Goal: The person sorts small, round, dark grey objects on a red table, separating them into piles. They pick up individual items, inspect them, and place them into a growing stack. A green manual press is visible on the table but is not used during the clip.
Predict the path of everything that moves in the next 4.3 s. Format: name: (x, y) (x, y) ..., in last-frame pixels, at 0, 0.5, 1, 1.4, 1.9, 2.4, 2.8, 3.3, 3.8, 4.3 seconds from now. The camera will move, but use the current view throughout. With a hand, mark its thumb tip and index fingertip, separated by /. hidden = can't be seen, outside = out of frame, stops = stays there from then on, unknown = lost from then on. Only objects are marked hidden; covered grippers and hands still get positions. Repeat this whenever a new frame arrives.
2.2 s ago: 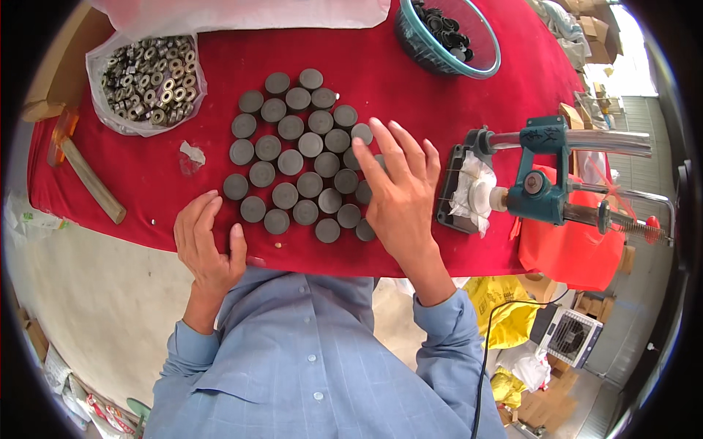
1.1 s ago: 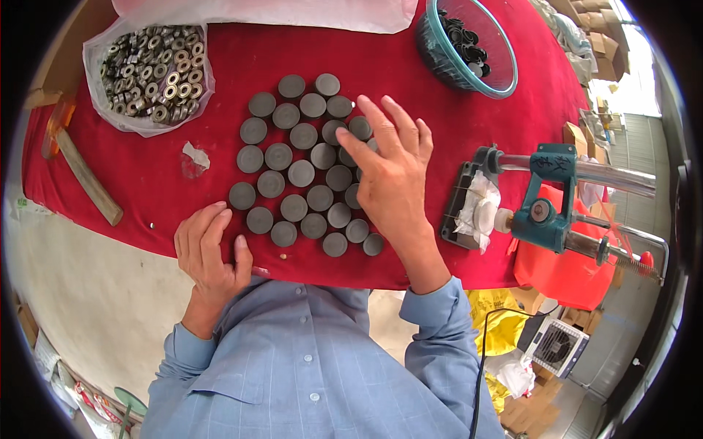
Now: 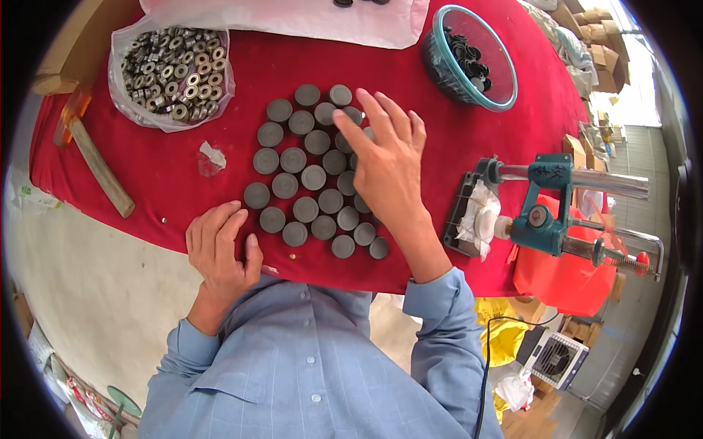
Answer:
left hand: (247, 237)/(241, 212) (249, 237)/(242, 204) (278, 149)/(281, 109) (270, 149)/(282, 111) (294, 219)/(304, 187) (276, 230)/(287, 203) (304, 260)/(322, 231) (302, 257)/(326, 233) (319, 278)/(342, 256) (316, 277)/(341, 255)
right hand: (363, 149)/(341, 119) (393, 155)/(380, 113) (409, 227)/(411, 203) (406, 223)/(409, 198) (407, 224)/(408, 203) (404, 248)/(403, 227) (397, 254)/(395, 233) (400, 254)/(400, 235) (377, 267)/(374, 255) (382, 273)/(377, 253)

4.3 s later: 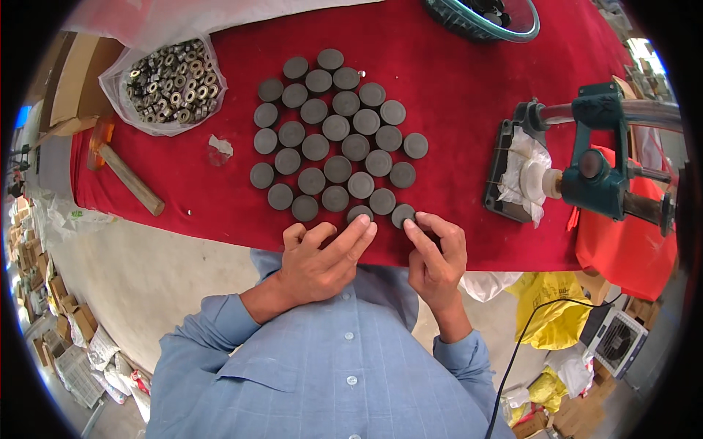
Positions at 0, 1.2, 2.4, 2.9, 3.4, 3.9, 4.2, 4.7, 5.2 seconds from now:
left hand: (346, 251)/(367, 226) (298, 243)/(292, 204) (291, 212)/(287, 168) (288, 196)/(273, 150) (283, 182)/(276, 137) (287, 180)/(275, 135) (292, 209)/(265, 155) (289, 221)/(268, 178) (294, 219)/(268, 179)
right hand: (419, 244)/(407, 221) (422, 240)/(411, 215) (419, 240)/(410, 215) (417, 238)/(409, 212) (418, 241)/(411, 214) (413, 232)/(412, 211) (396, 216)/(412, 192) (414, 237)/(408, 209) (425, 203)/(417, 167)

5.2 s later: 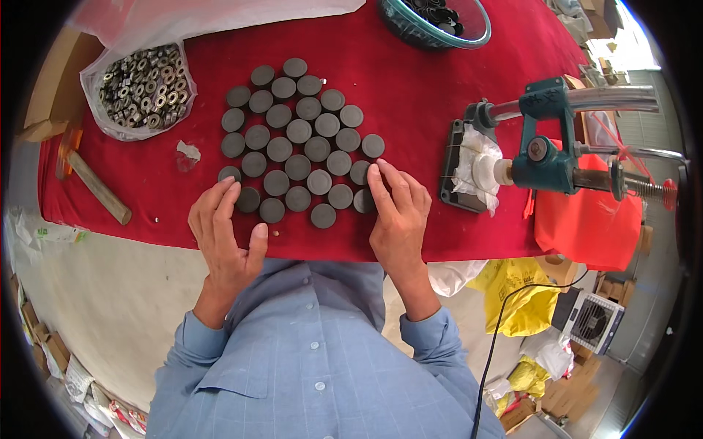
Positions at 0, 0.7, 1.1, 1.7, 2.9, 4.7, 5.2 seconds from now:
left hand: (259, 223)/(234, 184) (264, 223)/(238, 186) (264, 225)/(240, 186) (268, 228)/(243, 190) (299, 210)/(241, 137) (236, 194)/(218, 149) (230, 179)/(219, 138)
right hand: (382, 201)/(374, 167) (375, 185)/(398, 141) (320, 232)/(373, 151) (309, 185)/(321, 148) (306, 209)/(365, 128) (372, 207)/(389, 171) (372, 208)/(389, 173)

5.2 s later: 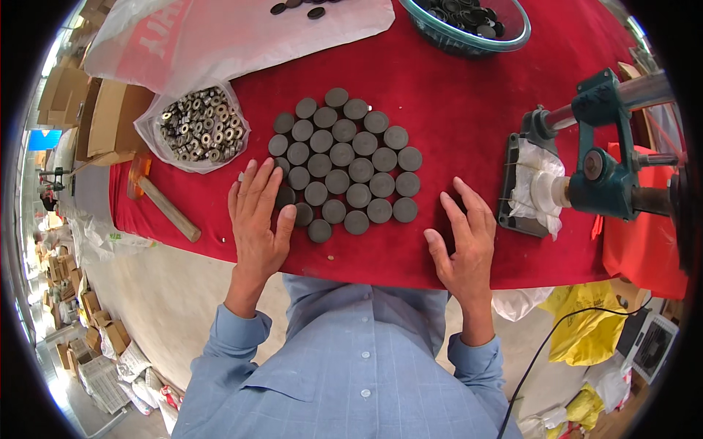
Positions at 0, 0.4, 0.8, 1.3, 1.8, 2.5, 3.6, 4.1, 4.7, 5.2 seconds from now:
left hand: (289, 205)/(277, 168) (311, 192)/(298, 151) (314, 192)/(305, 148) (335, 189)/(326, 143) (318, 176)/(304, 135) (328, 168)/(321, 125) (323, 146)/(315, 107) (329, 163)/(323, 119) (330, 181)/(324, 136) (330, 251)/(267, 173)

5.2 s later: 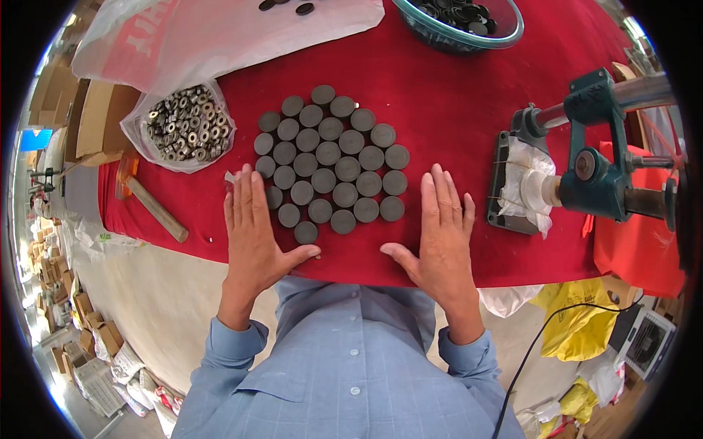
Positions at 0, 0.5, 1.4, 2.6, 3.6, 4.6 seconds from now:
left hand: (318, 250)/(254, 172) (322, 236)/(255, 167) (309, 255)/(300, 219) (316, 239)/(302, 195) (336, 241)/(337, 200) (280, 233)/(267, 197)
right hand: (382, 247)/(429, 176) (364, 227)/(408, 149) (384, 215)/(413, 159) (388, 211)/(411, 163) (391, 206)/(412, 160) (420, 202)/(416, 164)

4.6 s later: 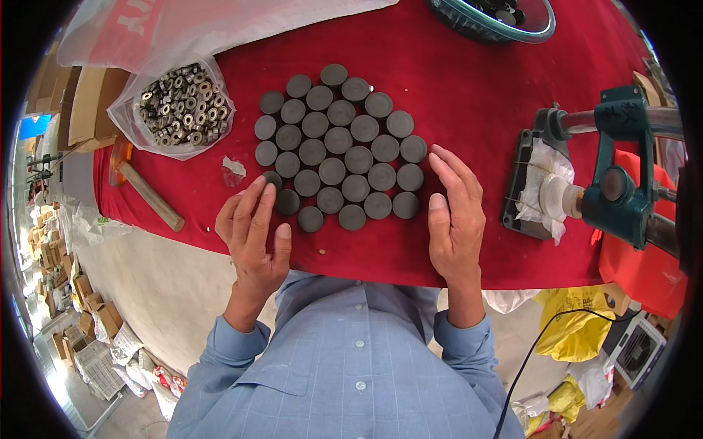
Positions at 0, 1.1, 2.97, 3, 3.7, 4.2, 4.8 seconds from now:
left hand: (283, 224)/(269, 185) (321, 224)/(269, 166) (297, 225)/(272, 190) (297, 224)/(272, 190) (294, 222)/(271, 192) stops
right hand: (435, 199)/(433, 157) (383, 218)/(424, 150) (344, 126)/(342, 94) (344, 126)/(342, 94) (399, 114)/(363, 82) (436, 115)/(415, 71) (420, 134)/(387, 99)

